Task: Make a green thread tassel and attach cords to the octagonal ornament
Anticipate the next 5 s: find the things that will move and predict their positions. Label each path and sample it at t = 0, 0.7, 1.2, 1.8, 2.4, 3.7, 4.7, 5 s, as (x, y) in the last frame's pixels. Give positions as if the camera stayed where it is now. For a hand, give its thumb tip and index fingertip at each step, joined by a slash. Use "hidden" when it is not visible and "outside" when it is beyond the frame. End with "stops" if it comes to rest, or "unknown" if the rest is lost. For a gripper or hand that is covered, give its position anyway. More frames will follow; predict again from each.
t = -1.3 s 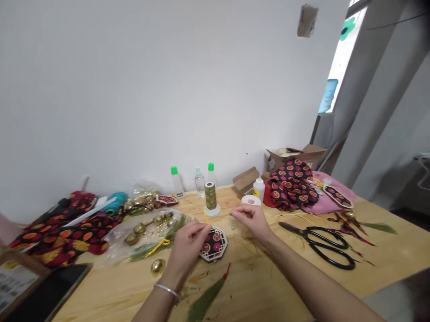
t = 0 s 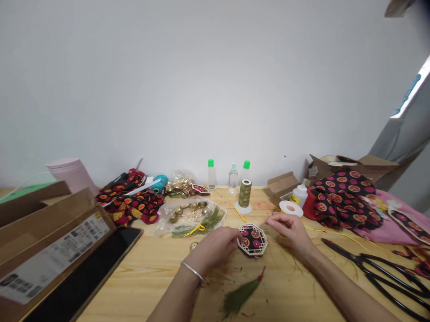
thin reddish-orange cord: (265, 224) (267, 226) (261, 229) (269, 230) (301, 201) (284, 204) (268, 217) (254, 228)
left hand: (236, 242)/(244, 246) (232, 245)/(242, 243) (254, 229)/(257, 228) (254, 227)/(254, 231) (261, 236)/(263, 238) (263, 204)/(265, 195) (268, 221)/(260, 230) (254, 228)/(250, 236)
right hand: (268, 221)/(267, 226) (270, 224)/(268, 229) (265, 232)/(261, 235) (274, 229)/(275, 235) (347, 181)/(345, 187) (287, 190)/(286, 199) (271, 220)/(276, 232) (259, 235)/(252, 236)

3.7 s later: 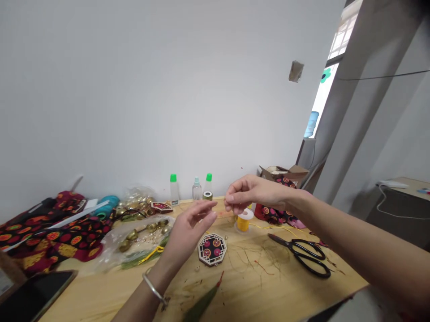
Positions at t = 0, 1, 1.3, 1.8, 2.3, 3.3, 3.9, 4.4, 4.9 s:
thin reddish-orange cord: (226, 212) (218, 226) (211, 239) (211, 234) (213, 239) (213, 239) (216, 239) (213, 240) (211, 240)
left hand: (216, 215)/(218, 207) (219, 229)/(213, 239) (210, 238)/(208, 247) (211, 234)/(214, 241) (210, 237)/(212, 244) (211, 241)/(214, 243) (215, 241)/(219, 245) (209, 241)/(214, 243) (208, 236)/(213, 237)
right hand: (228, 201)/(228, 208) (218, 227)/(224, 237) (213, 244)/(209, 246) (213, 236)/(207, 236) (216, 240)/(212, 241) (216, 240)/(213, 241) (218, 238)/(215, 240) (216, 240)/(213, 241) (216, 240)/(213, 244)

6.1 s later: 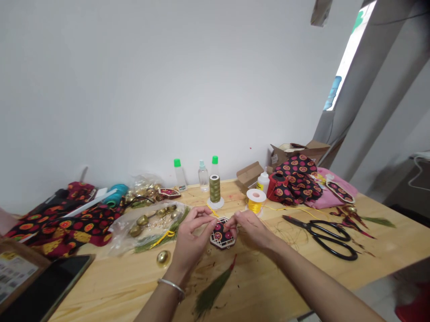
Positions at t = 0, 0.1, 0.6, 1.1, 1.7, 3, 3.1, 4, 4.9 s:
thin reddish-orange cord: (222, 223) (222, 223) (228, 212) (236, 208) (228, 209) (269, 219) (269, 224) (241, 247) (259, 252)
left hand: (216, 222)/(220, 222) (216, 222)/(220, 223) (209, 219)/(210, 224) (200, 216)/(199, 221) (199, 215)/(200, 213) (159, 209)/(157, 206) (159, 206)/(157, 203) (223, 237)/(226, 236) unknown
right hand: (235, 211)/(223, 232) (234, 213)/(223, 233) (245, 206)/(233, 212) (262, 193)/(255, 191) (240, 209)/(236, 211) (323, 188)/(331, 178) (334, 188)/(344, 178) (233, 225)/(232, 229) (233, 228)/(233, 231)

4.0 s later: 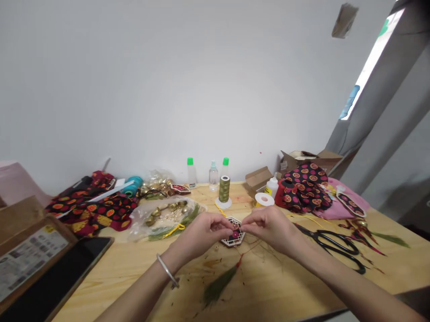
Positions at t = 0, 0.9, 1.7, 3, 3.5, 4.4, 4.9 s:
octagonal fabric ornament with lattice frame: (232, 232) hidden (227, 219) (226, 218) (226, 218) (228, 225) (228, 224)
thin reddish-orange cord: (250, 245) (267, 252) (261, 248) (260, 248) (261, 248) (261, 239) (262, 238)
right hand: (244, 224)/(242, 227) (243, 227)/(242, 230) (241, 225)/(240, 228) (240, 223)/(240, 228) (238, 227)/(238, 230) (235, 203)/(239, 208) (236, 210)/(237, 215)

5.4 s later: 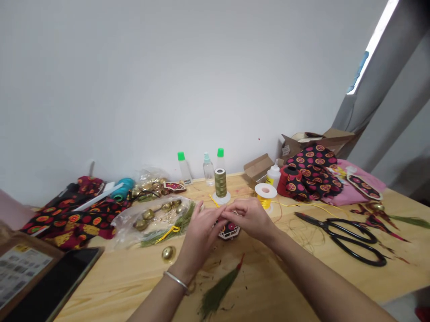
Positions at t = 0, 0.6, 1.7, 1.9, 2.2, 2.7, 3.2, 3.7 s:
thin reddish-orange cord: (272, 216) (280, 214) (280, 212) (281, 212) (283, 213) (284, 214) (282, 214) (275, 214)
left hand: (224, 223)/(228, 210) (214, 220)/(218, 219) unknown
right hand: (225, 211)/(223, 215) (217, 219)/(211, 224) (221, 216)/(219, 222) (222, 215)/(219, 222) (218, 226)/(218, 235) (223, 217)/(219, 220) stops

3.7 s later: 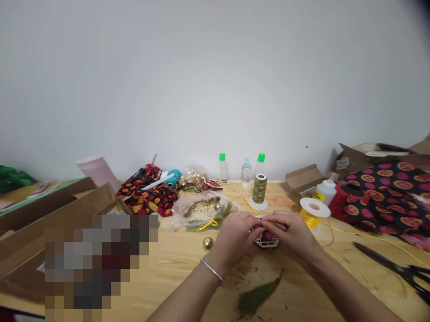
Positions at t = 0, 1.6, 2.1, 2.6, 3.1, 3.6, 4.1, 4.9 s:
right hand: (264, 222)/(260, 225) (260, 232)/(258, 238) (260, 233)/(258, 239) (260, 234)/(257, 240) (260, 234)/(258, 240) (259, 235)/(257, 241) (259, 235)/(257, 241) (267, 219)/(265, 224)

